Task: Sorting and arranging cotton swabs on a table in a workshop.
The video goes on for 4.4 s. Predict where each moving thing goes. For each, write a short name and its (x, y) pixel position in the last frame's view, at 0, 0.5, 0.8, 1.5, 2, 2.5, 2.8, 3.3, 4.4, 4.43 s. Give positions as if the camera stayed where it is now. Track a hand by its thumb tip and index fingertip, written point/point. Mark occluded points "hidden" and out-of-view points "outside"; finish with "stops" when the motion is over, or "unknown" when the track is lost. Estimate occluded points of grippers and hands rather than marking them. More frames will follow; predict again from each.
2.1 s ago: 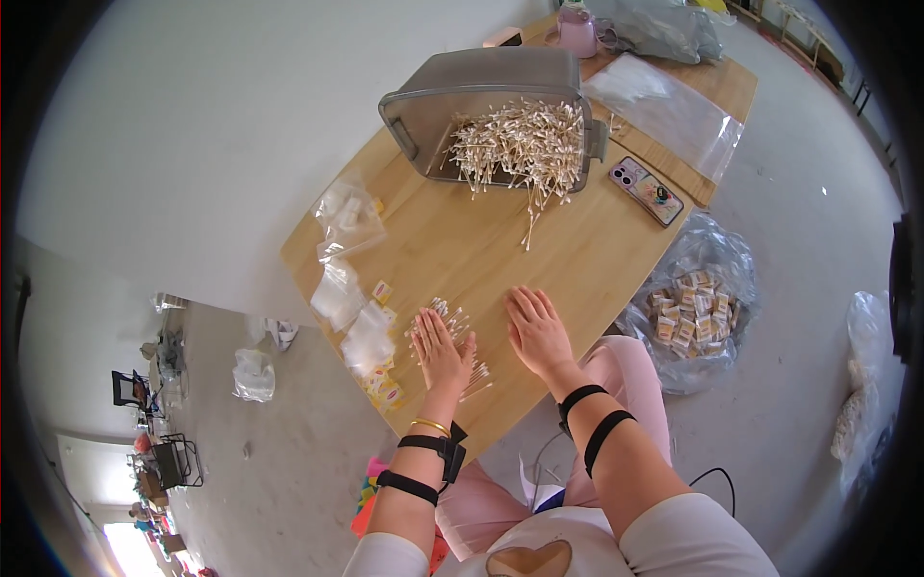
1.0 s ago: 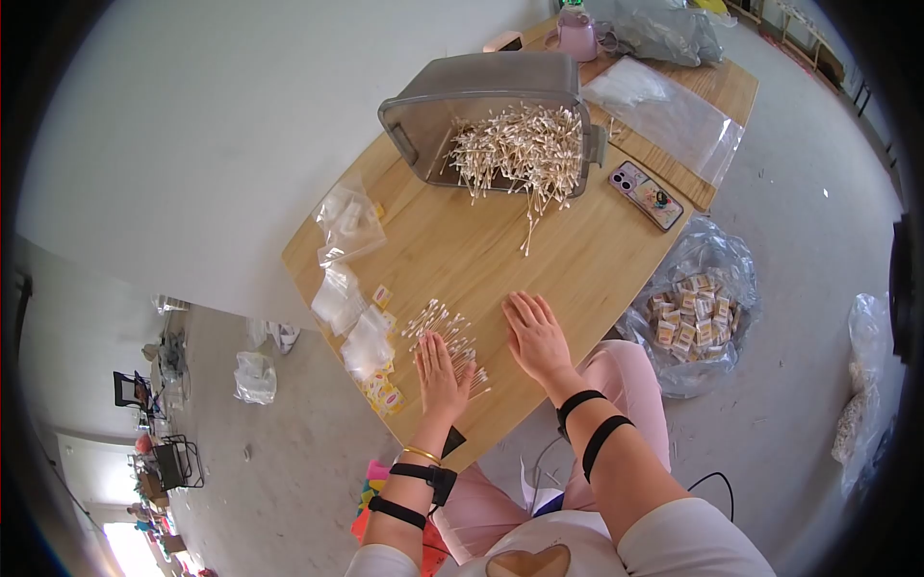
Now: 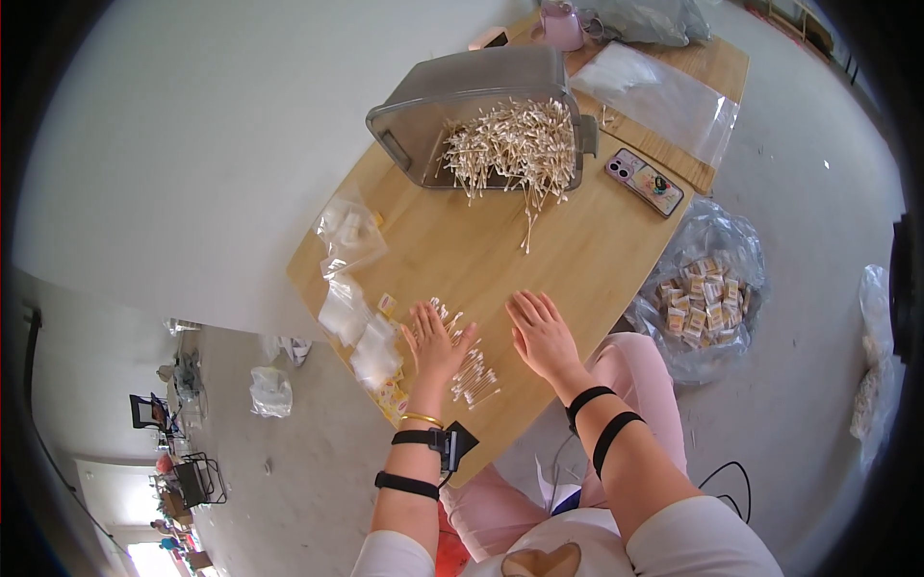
left hand: (475, 330)/(427, 306) (460, 319)/(417, 299) (478, 342)/(439, 313) (470, 353)/(435, 319) (482, 355)/(450, 330) (487, 364)/(447, 334) (485, 358)/(447, 330) (509, 388)/(471, 354) (440, 359)/(415, 344) (437, 361)/(412, 346)

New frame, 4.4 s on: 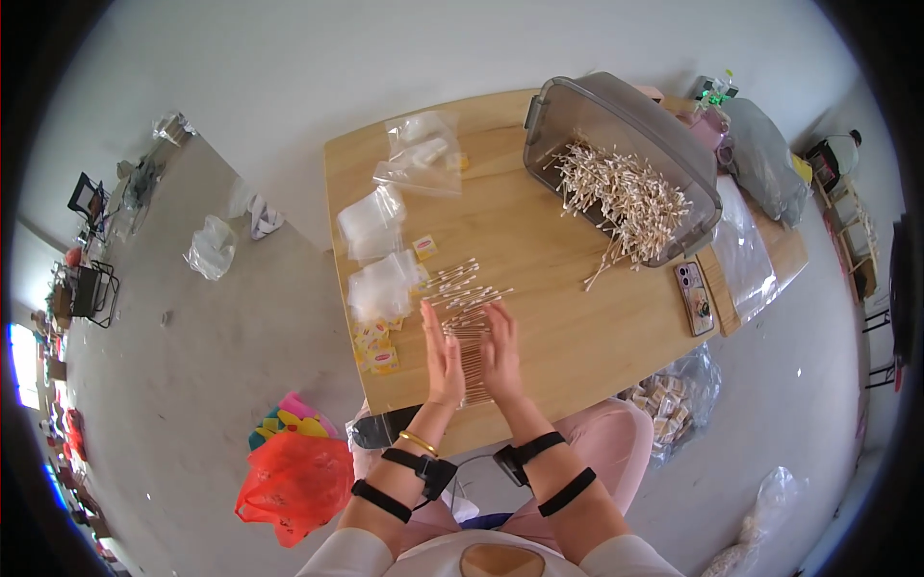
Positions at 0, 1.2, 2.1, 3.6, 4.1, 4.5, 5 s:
left hand: (455, 335)/(428, 302) (496, 303)/(459, 263) (486, 292)/(457, 253) (490, 309)/(460, 265) (495, 356)/(470, 303) (489, 360)/(461, 308) (455, 329)/(430, 294)
right hand: (487, 335)/(487, 307) (520, 295)/(525, 270) unknown

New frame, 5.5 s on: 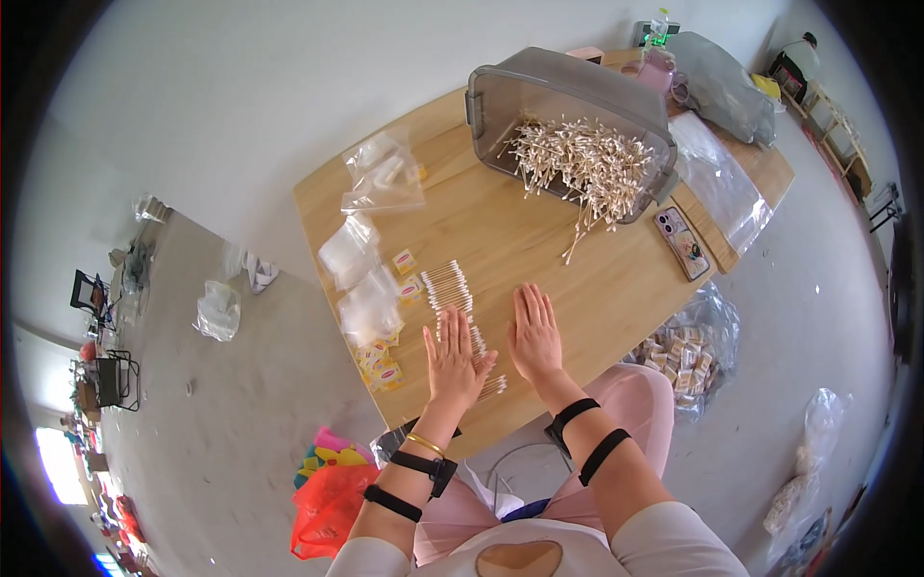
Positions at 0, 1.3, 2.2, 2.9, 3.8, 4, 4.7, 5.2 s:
left hand: (495, 352)/(458, 313) (507, 395)/(472, 353) (458, 380)/(420, 349) (442, 380)/(414, 351) (449, 376)/(427, 348) stops

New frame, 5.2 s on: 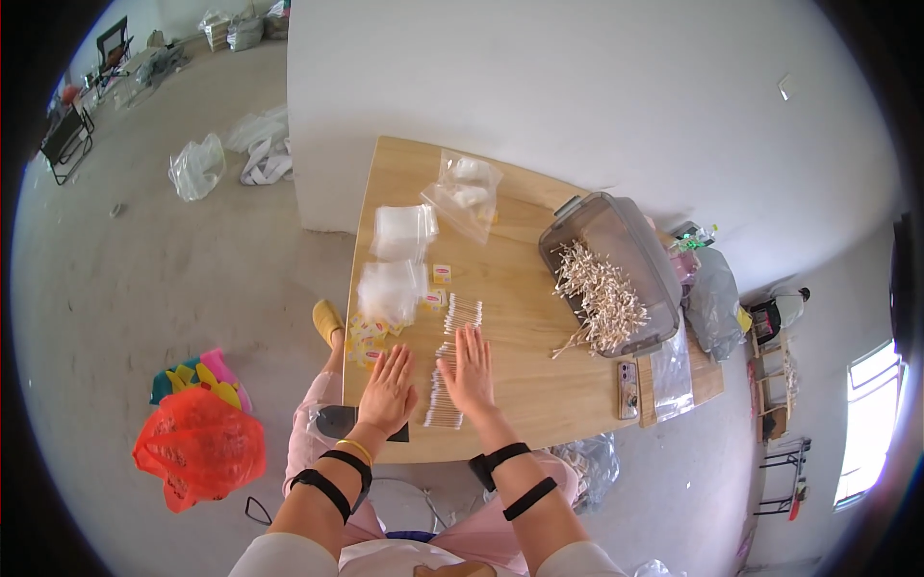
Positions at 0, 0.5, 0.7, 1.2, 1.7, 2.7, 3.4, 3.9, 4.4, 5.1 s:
right hand: (442, 360)/(460, 333) (439, 347)/(469, 315) (437, 353)/(467, 321) (437, 329)/(467, 304) (448, 344)/(469, 318) unknown

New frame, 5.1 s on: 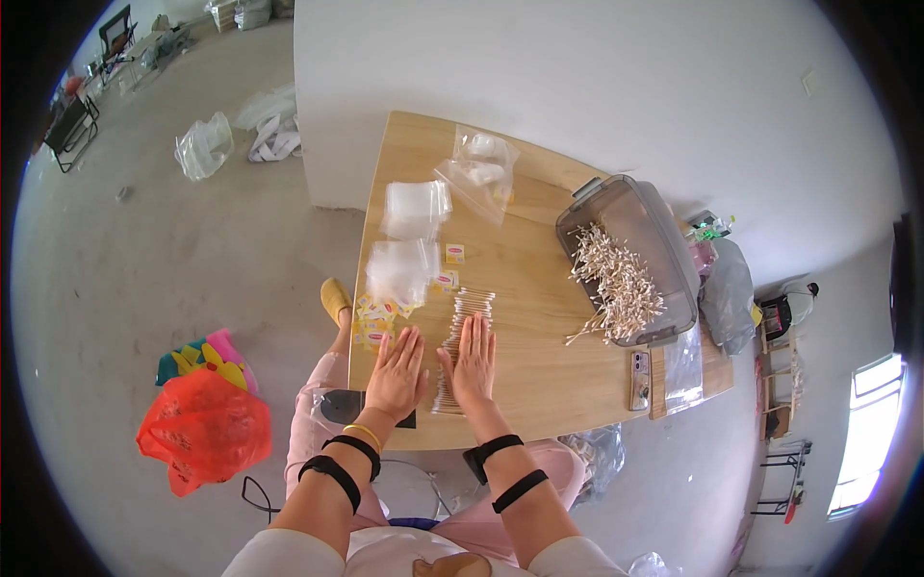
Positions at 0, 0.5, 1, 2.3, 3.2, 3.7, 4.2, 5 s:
left hand: (425, 372)/(419, 337) (423, 371)/(418, 336) (420, 371)/(419, 336) (452, 398)/(454, 360) unknown
right hand: (440, 347)/(472, 316) (429, 370)/(458, 336) (450, 382)/(464, 353) (456, 411)/(469, 388) (456, 363)/(469, 338) (475, 336)/(484, 309) (481, 307)/(492, 280) (572, 418)/(576, 405)

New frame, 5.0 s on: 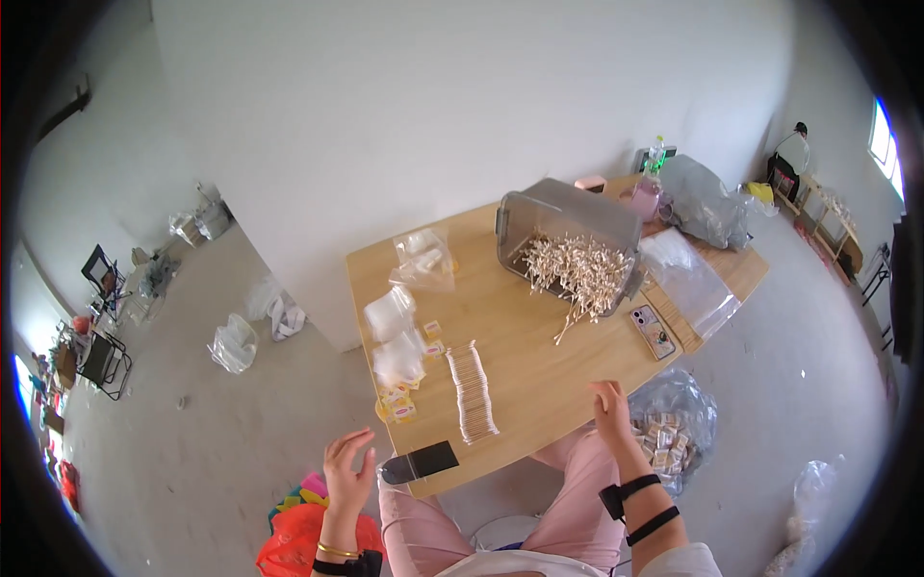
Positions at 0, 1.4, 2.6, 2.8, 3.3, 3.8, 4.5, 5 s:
right hand: (597, 398)/(593, 386) (654, 439)/(652, 434) (633, 410)/(629, 413) (603, 394)/(598, 392) (515, 434)/(514, 427) (512, 443)/(513, 437) (505, 432)/(498, 421) (493, 432)/(477, 418)

